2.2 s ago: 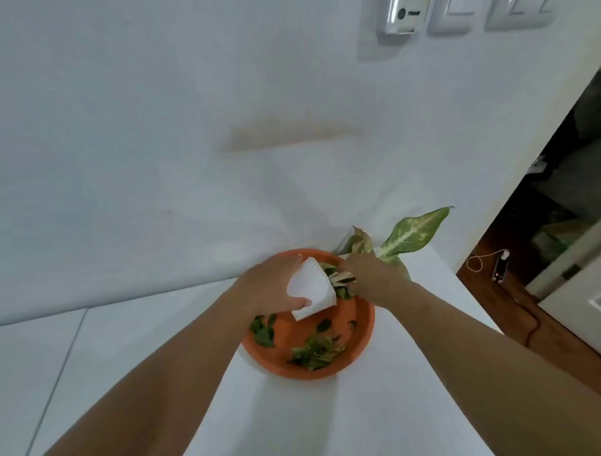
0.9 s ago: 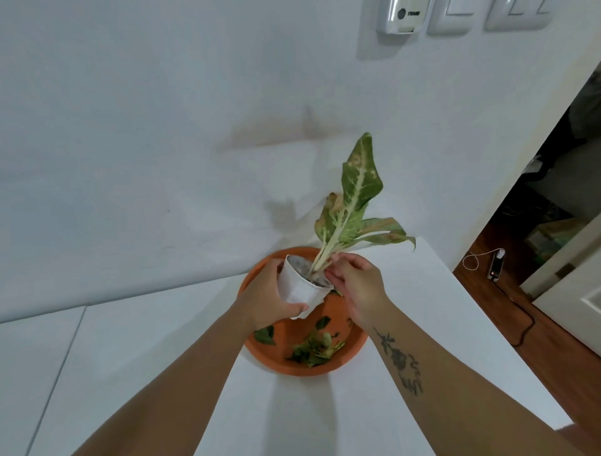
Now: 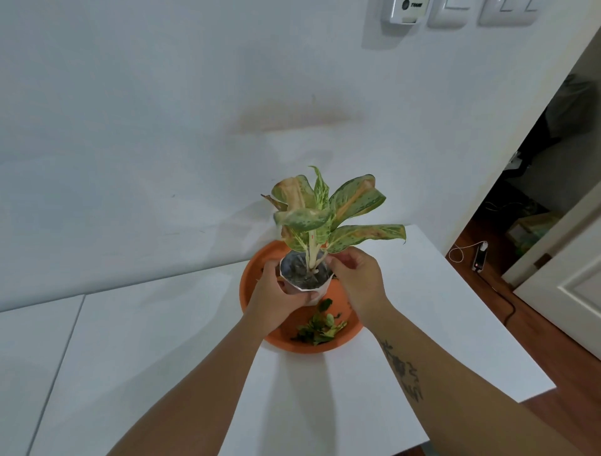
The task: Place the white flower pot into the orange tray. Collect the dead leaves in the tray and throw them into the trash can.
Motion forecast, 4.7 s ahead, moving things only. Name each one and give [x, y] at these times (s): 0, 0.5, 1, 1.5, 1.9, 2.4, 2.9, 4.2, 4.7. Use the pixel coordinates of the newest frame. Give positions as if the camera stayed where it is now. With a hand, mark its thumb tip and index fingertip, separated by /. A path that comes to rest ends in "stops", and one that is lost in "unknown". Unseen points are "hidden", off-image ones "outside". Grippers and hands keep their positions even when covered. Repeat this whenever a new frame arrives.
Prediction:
bunch of green leaf scraps: [319, 328] [319, 328] [319, 328] [320, 320] [319, 321] [314, 304] [322, 300] [463, 301] [506, 301]
left hand: [321, 294]/[290, 262] [320, 292]/[288, 267] [306, 320]/[286, 296] [332, 332]/[310, 307] [314, 334]/[312, 313] [300, 310]/[306, 303] [309, 305]/[310, 297] [478, 302]/[471, 294] [534, 300]/[532, 293]
right hand: [328, 257]/[327, 259] [333, 261]/[329, 260] [341, 298]/[330, 293] [335, 320]/[321, 301] [336, 321]/[321, 310] [331, 299]/[325, 295] [337, 299]/[334, 296] [505, 301]/[504, 298] [555, 298]/[543, 294]

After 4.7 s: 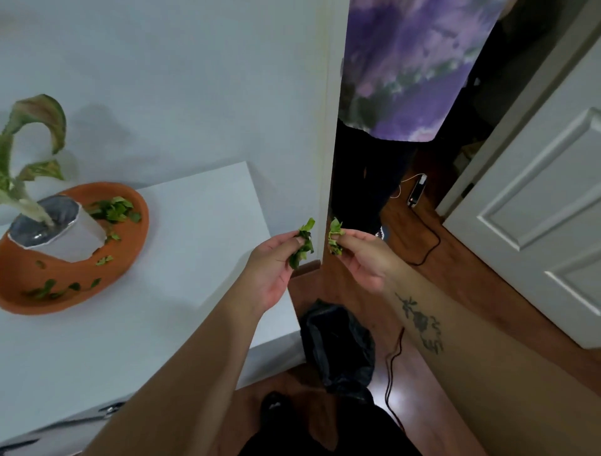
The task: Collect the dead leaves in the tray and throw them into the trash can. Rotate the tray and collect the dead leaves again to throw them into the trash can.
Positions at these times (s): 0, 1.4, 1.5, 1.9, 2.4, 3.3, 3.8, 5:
round orange tray: [66, 247] [66, 247] [66, 247] [66, 247] [66, 247] [66, 247] [66, 247] [97, 244]
bunch of green leaf scraps: [317, 241] [343, 350] [341, 352] [337, 349] [337, 349] [337, 349] hidden hidden
left hand: [303, 241]/[304, 233] [340, 339]/[341, 335] [339, 339]/[339, 334] [336, 337]/[331, 333] [346, 301]/[345, 299] [174, 257]/[178, 254] outside outside/[3, 278]
right hand: [333, 236]/[328, 232] [353, 337]/[352, 337] [351, 340]/[350, 342] [354, 342]/[352, 337] [362, 296]/[360, 294] [227, 230]/[224, 232] [46, 268]/[49, 276] outside/[14, 279]

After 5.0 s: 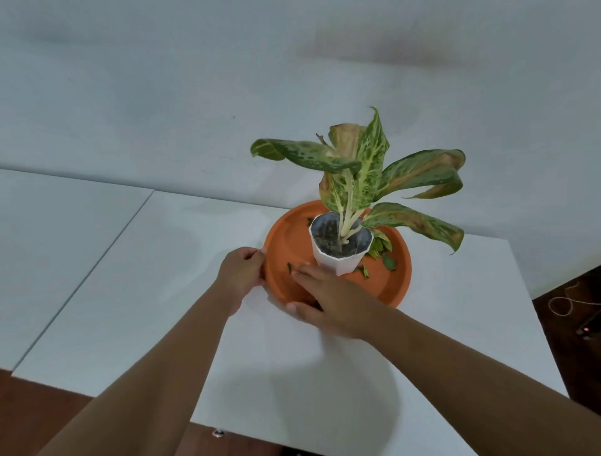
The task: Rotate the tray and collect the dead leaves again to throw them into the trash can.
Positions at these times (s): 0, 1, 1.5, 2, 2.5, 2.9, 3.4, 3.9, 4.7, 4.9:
white flower pot with leafy plant: [341, 243] [335, 241] [321, 242] [319, 241] [311, 241] [309, 243] [309, 245] [308, 245] [307, 242] [302, 240]
round orange tray: [336, 260] [332, 261] [321, 260] [319, 260] [311, 258] [307, 258] [309, 258] [308, 259] [306, 257] [302, 256]
bunch of green and yellow leaf scraps: [380, 247] [375, 257] [366, 262] [363, 263] [353, 261] [347, 263] [346, 271] [343, 273] [340, 272] [325, 291]
left hand: [262, 249]/[269, 259] [263, 270]/[264, 277] [251, 261]/[254, 265] [252, 274]/[253, 281] [239, 262]/[239, 266] [236, 258]/[242, 265] [239, 263]/[237, 267] [243, 279]/[246, 284] [247, 290]/[250, 295] [234, 278]/[228, 283]
right hand: [289, 304]/[292, 271] [319, 326]/[307, 288] [342, 332]/[324, 299] [327, 328]/[311, 306] [316, 317]/[308, 285] [333, 312]/[323, 284] [324, 326]/[318, 299] [316, 329]/[307, 308] [327, 333]/[310, 302] [328, 324]/[309, 284]

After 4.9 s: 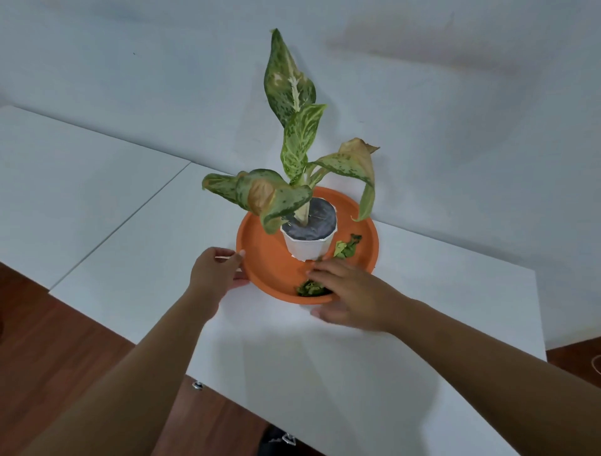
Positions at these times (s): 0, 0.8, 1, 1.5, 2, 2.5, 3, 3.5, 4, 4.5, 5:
bunch of green and yellow leaf scraps: [321, 281] [316, 282] [320, 281] [328, 277] [315, 277] [315, 277] [307, 255] [308, 260] [296, 265] [335, 280] [445, 329]
left hand: [239, 251]/[234, 255] [290, 272]/[292, 263] [319, 287]/[314, 263] [320, 290]/[320, 267] [310, 293]/[312, 264] [301, 278]/[305, 269] [296, 256]/[298, 253] [297, 258]/[301, 256] [281, 263]/[286, 261] [319, 272]/[326, 270] [423, 313]/[430, 312]
right hand: [314, 311]/[306, 271] [325, 276]/[321, 260] [326, 275]/[324, 262] [346, 269]/[338, 246] [330, 284]/[319, 263] [331, 279]/[321, 274] [323, 258]/[327, 252] [324, 272]/[326, 265] [315, 276]/[320, 268] [350, 291]/[351, 288] [462, 346]/[460, 345]

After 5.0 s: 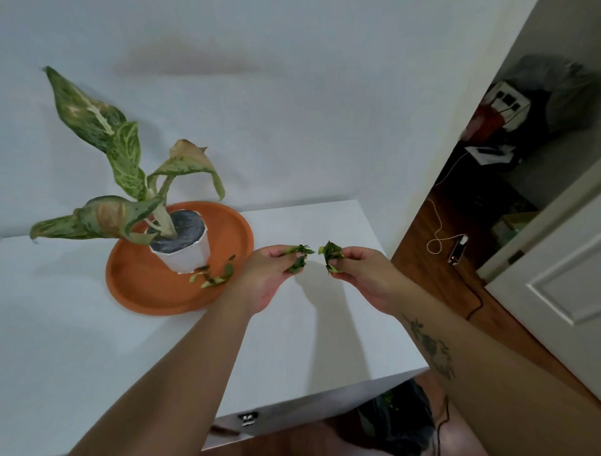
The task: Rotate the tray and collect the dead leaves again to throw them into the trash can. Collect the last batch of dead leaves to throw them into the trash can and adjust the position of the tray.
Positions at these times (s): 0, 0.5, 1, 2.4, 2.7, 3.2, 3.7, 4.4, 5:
bunch of green and yellow leaf scraps: [316, 257] [426, 267] [478, 287] [413, 387] [408, 389] [406, 395] [406, 395] hidden hidden
left hand: [299, 256]/[304, 253] [411, 264]/[410, 260] [471, 288]/[474, 284] [406, 382]/[411, 379] [401, 382]/[399, 378] [422, 345]/[424, 345] [452, 259]/[448, 259] [286, 266]/[285, 269] [162, 264]/[166, 265]
right hand: [329, 262]/[328, 262] [437, 272]/[434, 269] [480, 291]/[481, 287] [425, 398]/[421, 396] [419, 405]/[412, 394] [444, 350]/[446, 350] [465, 264]/[461, 264] [328, 256]/[326, 255] [194, 298]/[190, 282]

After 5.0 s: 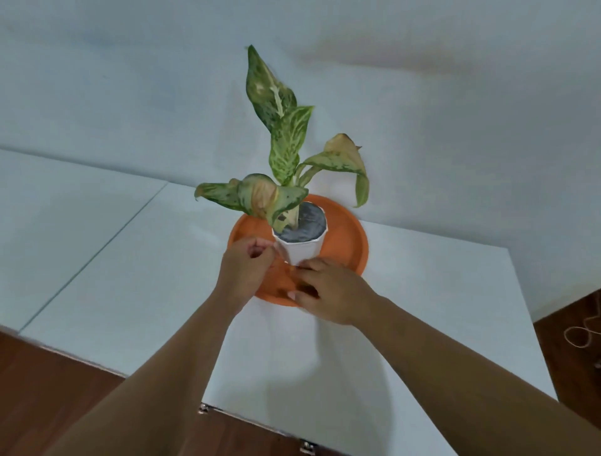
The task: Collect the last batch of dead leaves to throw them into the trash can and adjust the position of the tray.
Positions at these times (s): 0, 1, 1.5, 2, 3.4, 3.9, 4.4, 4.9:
small bunch of yellowish leaf scraps: hidden [314, 280] [314, 278] [311, 277] [300, 274] [302, 282] [317, 275] [323, 276]
left hand: [274, 249]/[277, 250] [315, 288]/[315, 272] [303, 278]/[303, 280] [306, 281]/[312, 271] [286, 289]/[286, 278] [274, 281]/[283, 281] [279, 279]/[285, 276] [301, 277]/[300, 275]
right hand: [291, 293]/[291, 274] [330, 280]/[321, 276] [331, 277]/[323, 275] [321, 279]/[315, 275] [304, 283]/[304, 268] [314, 279]/[308, 278] [328, 271]/[320, 269] [333, 273]/[325, 271]

